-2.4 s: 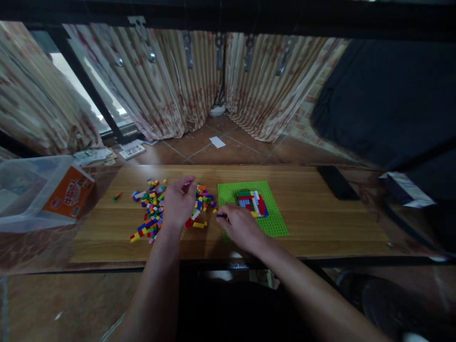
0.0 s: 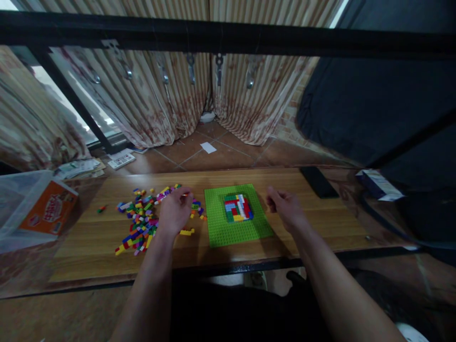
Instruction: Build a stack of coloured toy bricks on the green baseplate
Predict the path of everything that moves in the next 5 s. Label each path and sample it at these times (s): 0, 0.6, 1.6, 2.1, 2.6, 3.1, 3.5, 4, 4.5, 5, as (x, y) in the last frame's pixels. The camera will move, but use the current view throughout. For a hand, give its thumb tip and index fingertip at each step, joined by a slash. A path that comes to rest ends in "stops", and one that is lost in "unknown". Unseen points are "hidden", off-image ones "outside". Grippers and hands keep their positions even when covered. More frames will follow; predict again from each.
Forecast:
small white brick: hidden hidden hidden hidden hidden hidden (212, 196) (248, 190) (241, 195) (241, 196)
left hand: (192, 195)/(193, 191) (171, 193)/(174, 189) (165, 194)/(170, 190) (168, 195)/(172, 192) (168, 195)/(172, 192) (168, 195)/(172, 192) (170, 194)/(172, 191) (177, 194)/(179, 191) stops
right hand: (266, 187)/(267, 202) (214, 210)/(213, 215) (210, 213)/(207, 214) (200, 212)/(201, 214) (197, 212)/(197, 208) (189, 208)/(190, 207) (206, 195)/(204, 195) (251, 192)/(247, 190) (244, 195)/(241, 195) (244, 195)/(241, 195)

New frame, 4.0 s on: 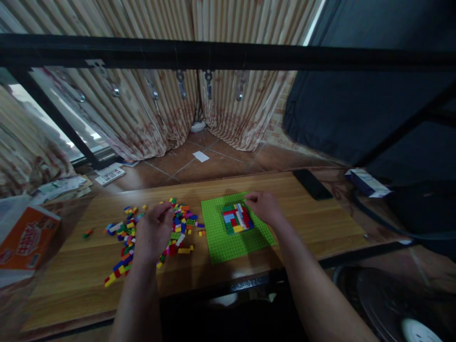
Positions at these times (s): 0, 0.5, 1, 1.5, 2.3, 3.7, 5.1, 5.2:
small white brick: (246, 199) (239, 204) stops
left hand: (173, 210)/(174, 207) (174, 211)/(176, 207) (172, 211)/(175, 207) (175, 212)/(176, 207) (167, 212)/(173, 209) (165, 214)/(170, 207) (154, 214)/(157, 210) (140, 215)/(142, 209)
right hand: (249, 201)/(244, 199) (242, 204)/(239, 205) (242, 204)/(238, 204) (242, 202)/(239, 203) (207, 230)/(203, 231) (192, 226)/(190, 224) (201, 223)/(198, 226) (197, 224)/(194, 226)

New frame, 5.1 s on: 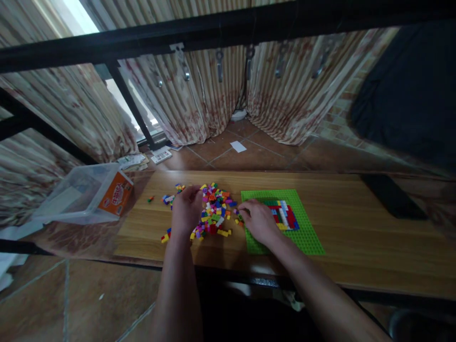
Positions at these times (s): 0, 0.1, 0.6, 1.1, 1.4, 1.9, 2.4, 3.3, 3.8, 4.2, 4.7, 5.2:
dark blue brick: (234, 205) (234, 205) (223, 205) (235, 197) (293, 187) (301, 199) (297, 201) (293, 203) (296, 201) (294, 202) stops
left hand: (202, 192)/(204, 189) (192, 191)/(192, 186) (173, 189)/(172, 183) (177, 188)/(174, 182) (185, 188)/(181, 181) (200, 188)/(196, 181) (198, 189)/(195, 182) (200, 189)/(197, 182) (203, 189)/(199, 182) stops
right hand: (241, 210)/(237, 212) (237, 210)/(233, 211) (234, 206)/(233, 204) (232, 201)/(232, 201) (285, 190)/(278, 188) (294, 199)/(290, 199) (293, 200)/(290, 201) (287, 201)/(287, 202) (294, 199)/(289, 202) (288, 204)/(287, 200) (285, 203)/(287, 201) (302, 187)/(302, 193)

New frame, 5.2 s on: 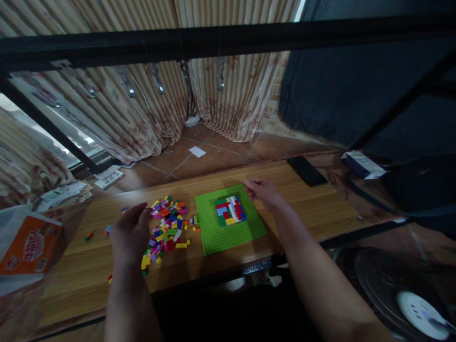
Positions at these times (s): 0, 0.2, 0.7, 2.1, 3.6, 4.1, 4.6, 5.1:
white brick: hidden hidden hidden (211, 196) (240, 204) (238, 205) stops
left hand: (151, 211)/(146, 204) (149, 210)/(145, 204) (126, 214)/(123, 207) (129, 214)/(127, 208) (144, 211)/(140, 205) (145, 211)/(140, 205) (192, 215)/(194, 210) (217, 229)/(217, 206)
right hand: (242, 182)/(244, 187) (243, 176)/(245, 182) (202, 209)/(200, 210) (214, 198)/(212, 200) (239, 205)/(241, 207) (236, 205)/(239, 208) (235, 205)/(238, 209) (231, 205)/(237, 209)

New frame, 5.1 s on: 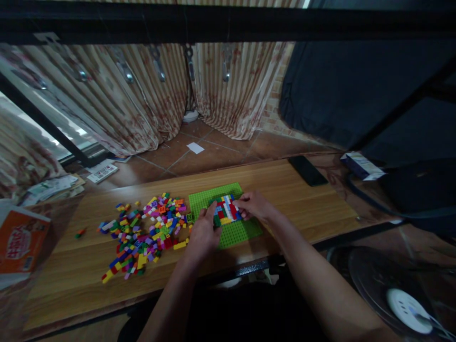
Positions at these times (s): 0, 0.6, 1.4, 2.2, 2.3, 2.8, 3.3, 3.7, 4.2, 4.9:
long yellow brick: (180, 246) (180, 246) (180, 246) (180, 246) (180, 246) (180, 246) (180, 246) (181, 247) (176, 239) (210, 209)
left hand: (217, 228)/(216, 204) (218, 225)/(217, 203) (219, 225)/(218, 203) (222, 224)/(221, 201) (224, 224)/(223, 201) (208, 216)/(212, 202) (85, 221)/(84, 218) (76, 228)/(72, 226) (87, 221)/(84, 221) (170, 205)/(169, 202)
right hand: (232, 203)/(238, 207) (234, 201)/(240, 208) (232, 202)/(237, 206) (236, 202)/(242, 208) (241, 194)/(245, 202) (232, 182)/(230, 193) (189, 238)/(186, 243) (181, 250)/(180, 248) (179, 240)/(177, 242) (216, 210)/(209, 212)

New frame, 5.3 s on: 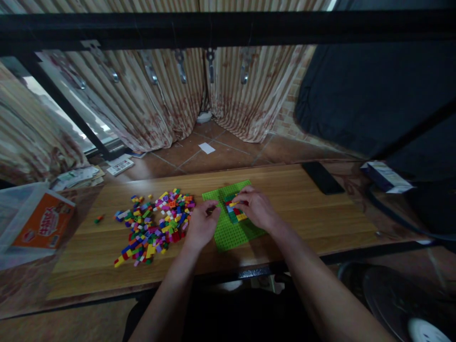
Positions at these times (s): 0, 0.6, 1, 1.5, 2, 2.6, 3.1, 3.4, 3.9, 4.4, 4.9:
short yellow brick: hidden hidden hidden hidden hidden hidden hidden hidden (145, 257) (156, 250) (165, 244)
left hand: (219, 209)/(221, 205) (226, 206)/(223, 197) (227, 205)/(224, 197) (228, 205)/(224, 197) (216, 198)/(213, 191) (206, 198)/(202, 192) (214, 197)/(209, 191) (151, 192)/(147, 186) (74, 225)/(68, 222) (55, 235)/(47, 230) (41, 241)/(35, 239)
right hand: (236, 204)/(232, 205) (244, 198)/(244, 192) (238, 202)/(240, 191) (236, 202)/(239, 191) (260, 179)/(260, 179) (290, 164)/(289, 167) (315, 165)/(313, 165) (283, 169)/(280, 168) (189, 232)/(183, 236) (155, 258)/(151, 253) (173, 238)/(169, 240)

